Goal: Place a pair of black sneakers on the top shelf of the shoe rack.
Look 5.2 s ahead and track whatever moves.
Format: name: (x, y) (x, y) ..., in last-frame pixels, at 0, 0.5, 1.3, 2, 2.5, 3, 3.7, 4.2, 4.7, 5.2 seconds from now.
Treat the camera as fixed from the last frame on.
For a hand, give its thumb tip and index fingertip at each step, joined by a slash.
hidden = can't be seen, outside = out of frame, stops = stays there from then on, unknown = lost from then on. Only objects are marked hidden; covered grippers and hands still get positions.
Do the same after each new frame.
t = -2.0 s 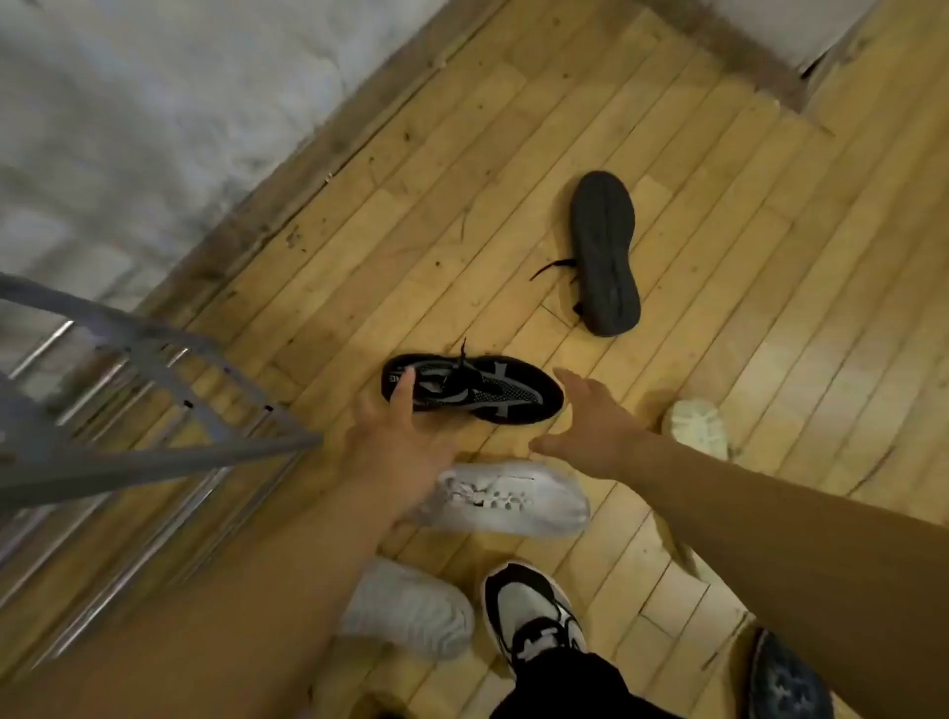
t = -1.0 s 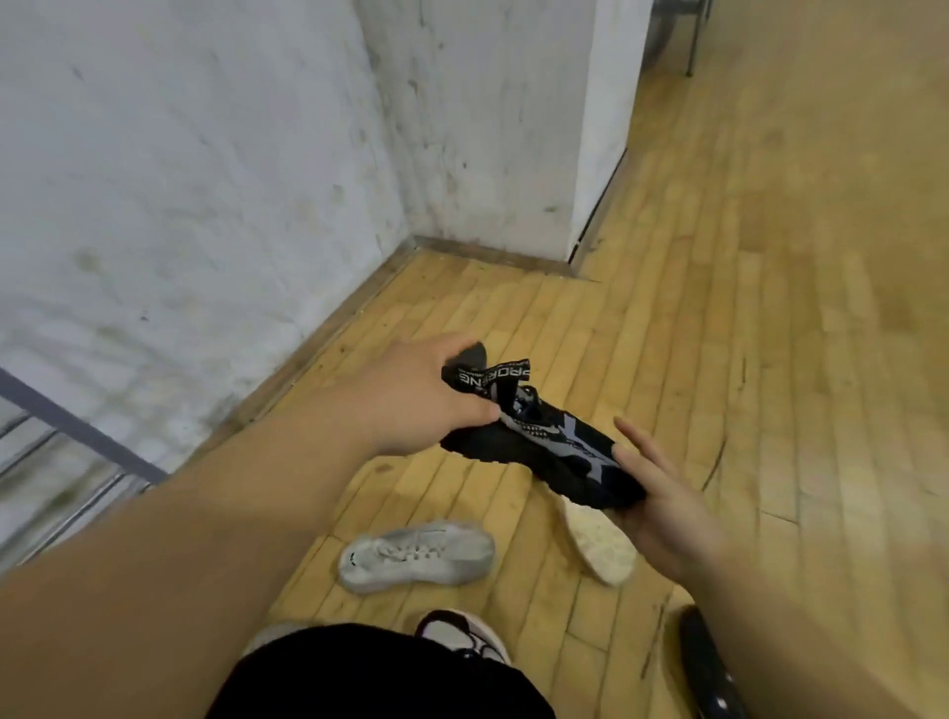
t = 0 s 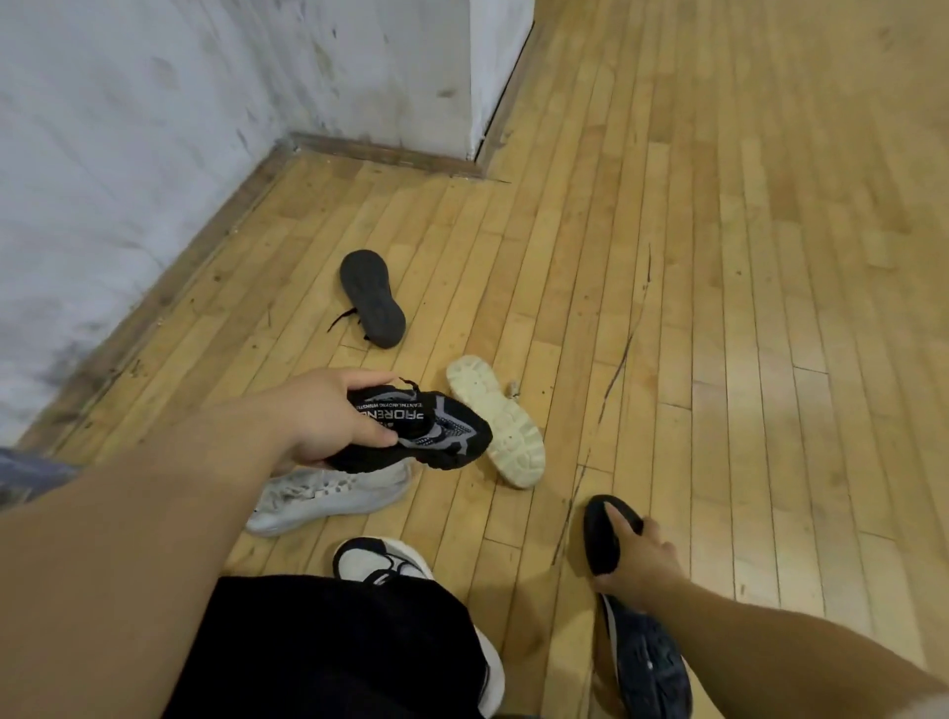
black sneaker with gray stripes: (412, 430) (401, 431) (383, 420) (241, 382) (238, 396) (252, 405) (97, 285) hidden hidden hidden
black sneaker with white sole edge and green accents: (635, 611) (532, 497) (566, 503) (362, 394) (362, 394) (362, 394) hidden hidden hidden hidden
black shoe with orange marks: (372, 298) (372, 298) (372, 298) (370, 294) (357, 297) (381, 334) (309, 306) hidden hidden hidden
left hand: (398, 442)/(399, 376) (393, 432)/(396, 372) (377, 420)/(382, 363) (224, 387)/(211, 344) (223, 400)/(214, 360) (241, 408)/(233, 365) (13, 318)/outside unknown
right hand: (591, 581)/(611, 501) (591, 475)/(611, 418) (551, 469)/(571, 426) (366, 351)/(368, 323) (356, 349)/(350, 312) (373, 395)/(400, 361) (184, 285)/(200, 250) unknown

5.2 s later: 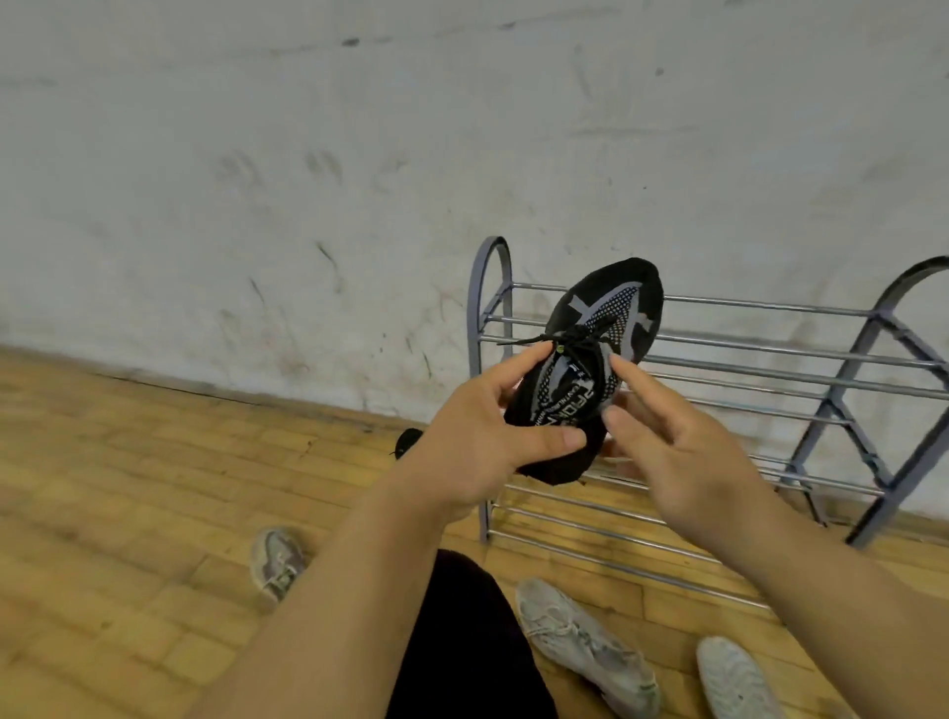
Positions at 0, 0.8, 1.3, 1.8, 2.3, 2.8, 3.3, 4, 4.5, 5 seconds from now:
black sneaker with gray stripes: (584, 368) (314, 568) (250, 606) (88, 711) (160, 715) (166, 709) (204, 602) (742, 362) (830, 322) (778, 319)
black sneaker with gray stripes: hidden outside outside outside outside outside (77, 681) (648, 302) (726, 314) (697, 305)
left hand: (582, 443)/(567, 347) (309, 671)/(291, 596) (256, 708)/(228, 639) outside outside outside (143, 678)/(124, 642) (644, 364)/(640, 290) (698, 374)/(694, 311) (680, 360)/(676, 304)
right hand: (606, 407)/(603, 345) (305, 618)/(309, 560) (254, 641)/(246, 591) outside/(70, 709) outside/(145, 705) outside/(152, 697) (220, 625)/(198, 588) (754, 421)/(739, 359) (856, 346)/(845, 309) (825, 307)/(797, 311)

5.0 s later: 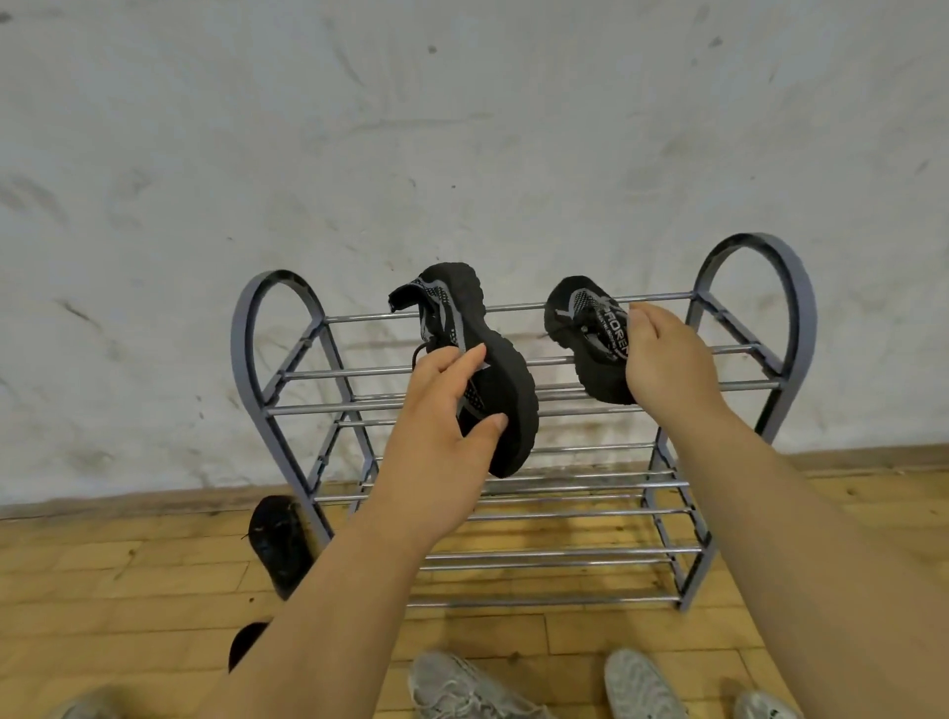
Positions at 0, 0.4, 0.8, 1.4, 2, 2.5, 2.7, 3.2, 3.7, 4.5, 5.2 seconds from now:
black sneaker with gray stripes: (596, 338) (602, 338) (602, 338) (602, 338) (602, 338) (617, 335) (614, 336) (609, 336) (609, 339) (633, 336) (637, 354)
black sneaker with gray stripes: (474, 366) (519, 392) (675, 534) (676, 486) (634, 396) (697, 277) (712, 283) (685, 328) (702, 330) (712, 330) (724, 351)
left hand: (496, 412)/(481, 341) (530, 458)/(534, 368) (626, 623)/(680, 512) (571, 556)/(566, 434) (527, 395)/(515, 323) (647, 383)/(615, 320) (641, 391)/(620, 337) (621, 394)/(609, 341) (621, 395)/(611, 343) (639, 388)/(634, 344) (676, 596)/(650, 481)
right hand: (642, 312)/(619, 316) (615, 320)/(620, 281) (690, 376)/(728, 284) (737, 437)/(731, 339) (718, 417)/(701, 354) (723, 313)/(746, 263) (723, 316)/(749, 274) (698, 374)/(687, 327) (710, 374)/(743, 320) (722, 382)/(745, 318) (744, 589)/(760, 477)

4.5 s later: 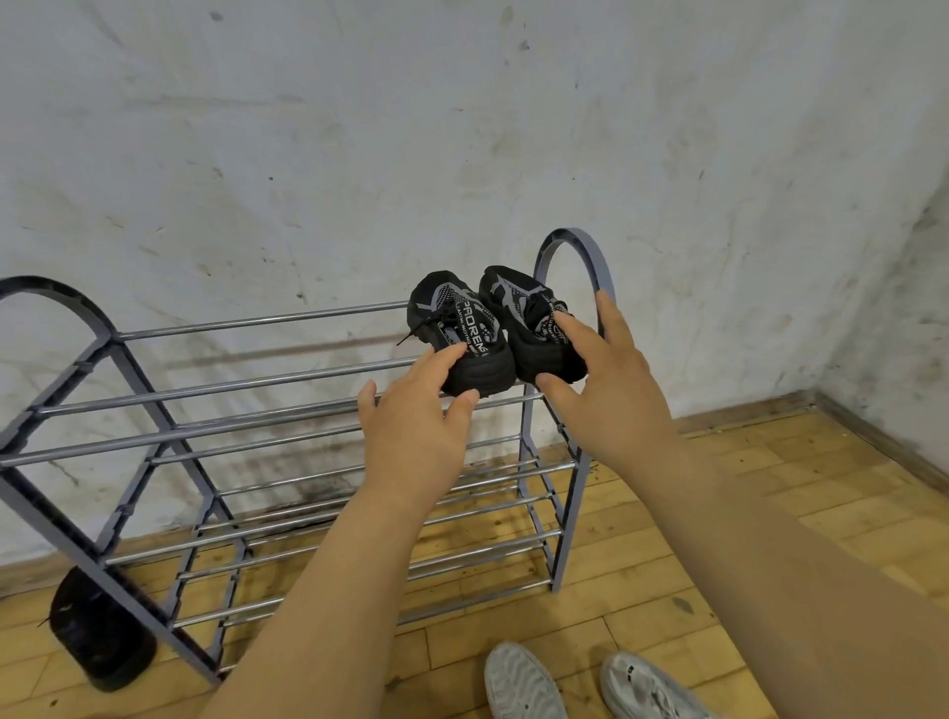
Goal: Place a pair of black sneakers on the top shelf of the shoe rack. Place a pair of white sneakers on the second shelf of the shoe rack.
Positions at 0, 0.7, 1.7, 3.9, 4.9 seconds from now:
black sneaker with gray stripes: (460, 332) (467, 351) (467, 351) (467, 351) hidden
black sneaker with gray stripes: (531, 322) (544, 341) (544, 341) (544, 341) hidden
white sneaker with black lettering: (523, 683) (523, 683) outside (481, 694) (534, 688)
left hand: (467, 386)/(460, 340) (513, 592)/(487, 478) outside (503, 689)/(476, 641) outside/(526, 680)
right hand: (543, 372)/(559, 308) (573, 571)/(587, 458) outside (544, 673)/(518, 642) outside/(597, 654)

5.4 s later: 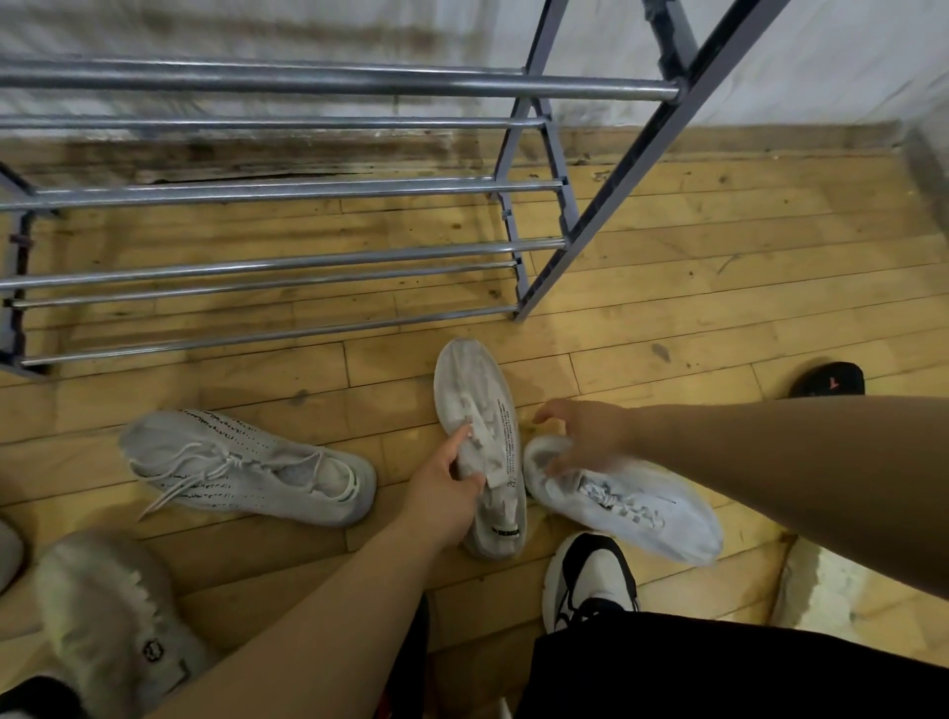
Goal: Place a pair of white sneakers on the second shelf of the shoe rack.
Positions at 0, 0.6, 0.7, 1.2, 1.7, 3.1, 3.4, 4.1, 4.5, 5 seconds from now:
white sneaker with black lettering: (623, 498) (495, 444) (473, 450) (419, 447) (424, 417) (408, 485) (416, 484) (406, 348) (384, 218) (375, 227)
white sneaker with black lettering: (480, 445) (463, 551) (463, 551) (463, 551) (463, 551) (470, 445) (520, 485) (572, 373) (496, 225) (488, 226)
left hand: (478, 471)/(470, 416) (478, 496)/(477, 414) (445, 511)/(451, 411) (315, 401)/(273, 372) (369, 420)/(325, 377) (394, 492)/(374, 416) (407, 493)/(390, 407) (368, 362)/(321, 218) (410, 216)/(372, 157) (410, 391)/(387, 199)
right hand: (543, 475)/(535, 421) (547, 343)/(532, 297) (539, 359)/(531, 317) (497, 477)/(487, 356) (470, 467)/(468, 389) (485, 456)/(476, 404) (527, 484)/(511, 412) (577, 377)/(562, 281) (504, 231)/(524, 156) (464, 381)/(479, 220)

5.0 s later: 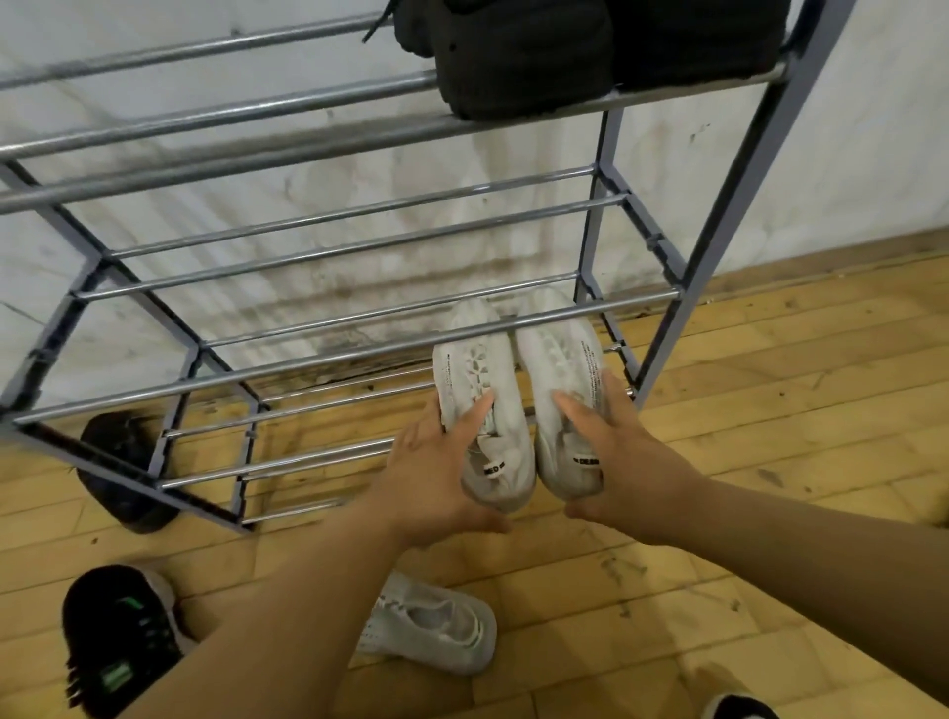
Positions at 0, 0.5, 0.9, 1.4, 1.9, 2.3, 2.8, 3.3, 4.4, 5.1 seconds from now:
white sneaker with black lettering: (483, 403) (486, 367) (485, 348) (485, 345) (498, 337) (494, 340) (494, 340) hidden hidden hidden
white sneaker with black lettering: (564, 393) (559, 358) (558, 338) (565, 335) (571, 327) (546, 304) (546, 304) hidden hidden hidden
light gray knit sneaker with loose laces: (426, 623) (426, 623) (426, 623) (426, 623) (426, 623) (426, 623) (367, 609) outside outside outside
left hand: (519, 526)/(490, 384) (519, 461)/(471, 357) (520, 437)/(476, 339) (521, 425)/(466, 340) (529, 415)/(478, 333) (365, 609)/(400, 482) outside/(245, 633) outside outside outside
right hand: (563, 517)/(557, 387) (563, 454)/(560, 352) (560, 426)/(569, 319) (561, 417)/(585, 322) (586, 407)/(606, 331) (486, 633)/(456, 541) (419, 682)/(396, 581) outside outside outside

